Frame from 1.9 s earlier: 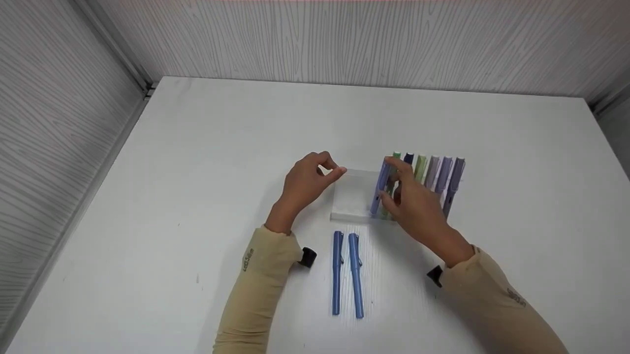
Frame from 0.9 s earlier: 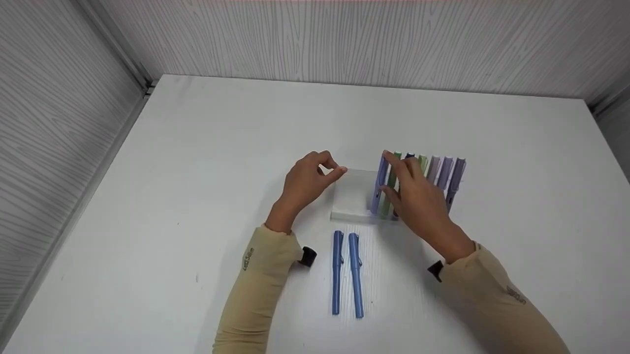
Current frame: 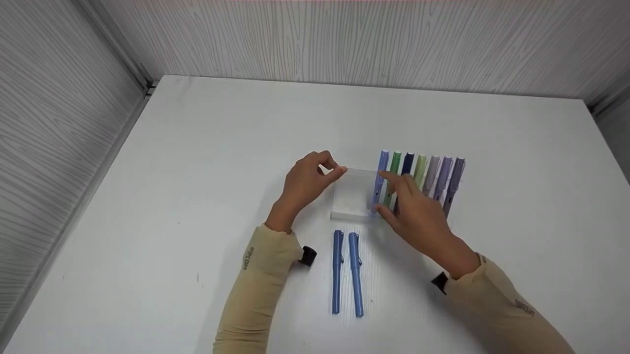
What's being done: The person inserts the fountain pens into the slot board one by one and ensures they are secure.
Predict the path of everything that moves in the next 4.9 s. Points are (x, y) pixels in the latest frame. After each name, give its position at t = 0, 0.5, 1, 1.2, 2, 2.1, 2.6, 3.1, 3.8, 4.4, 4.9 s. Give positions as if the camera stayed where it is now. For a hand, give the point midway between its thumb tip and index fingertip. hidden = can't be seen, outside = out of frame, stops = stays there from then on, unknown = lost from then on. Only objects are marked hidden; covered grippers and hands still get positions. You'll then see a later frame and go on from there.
light blue fountain pen: (355, 274) (355, 274) (355, 274) (355, 274) (355, 274) (355, 274) (355, 274) (355, 274) (356, 275) (360, 269) (361, 257)
right hand: (374, 186) (368, 201) (361, 222) (357, 228) (352, 243) (352, 243) (351, 245) (352, 246) (352, 244) (352, 240) (354, 224)

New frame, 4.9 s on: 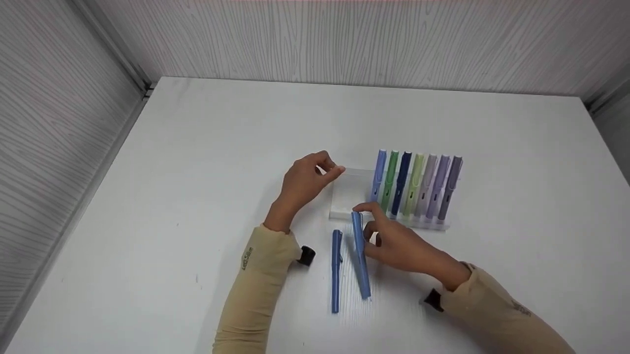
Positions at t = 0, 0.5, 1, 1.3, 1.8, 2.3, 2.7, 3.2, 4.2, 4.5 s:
light blue fountain pen: (360, 256) (362, 239) (364, 224) (367, 216) (369, 201) (370, 191) (371, 187) (368, 184) stops
right hand: (353, 223) (360, 210) (365, 199) (369, 193) (371, 181) (374, 174) (373, 173) (369, 168) stops

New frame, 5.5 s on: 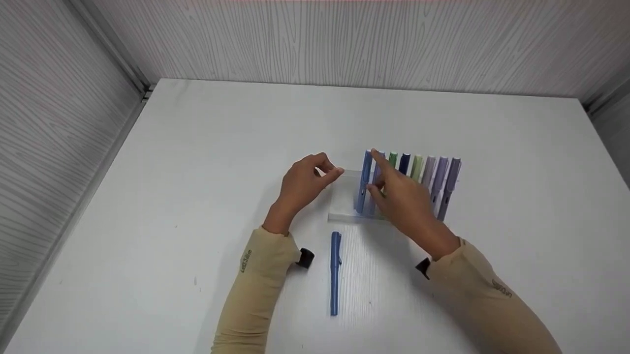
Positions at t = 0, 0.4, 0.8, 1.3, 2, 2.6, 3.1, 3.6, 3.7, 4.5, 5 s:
steel blue fountain pen: (335, 273) (335, 273) (335, 273) (335, 273) (335, 273) (335, 273) (334, 274) (334, 273) (334, 274) (338, 273) (345, 265)
right hand: (366, 165) (361, 181) (350, 196) (342, 216) (336, 241) (334, 245) (334, 244) (333, 245) (333, 245) (333, 243) (336, 234)

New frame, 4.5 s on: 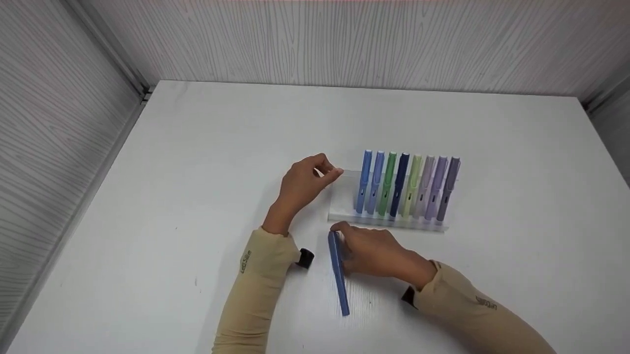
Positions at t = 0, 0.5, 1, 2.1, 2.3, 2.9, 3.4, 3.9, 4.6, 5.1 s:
steel blue fountain pen: (339, 273) (345, 265) (350, 253) (353, 233) (353, 226) (352, 211) (354, 198) (353, 193) (352, 186) (352, 185)
right hand: (333, 243) (336, 234) (343, 222) (351, 206) (352, 201) (352, 188) (355, 178) (355, 174) stops

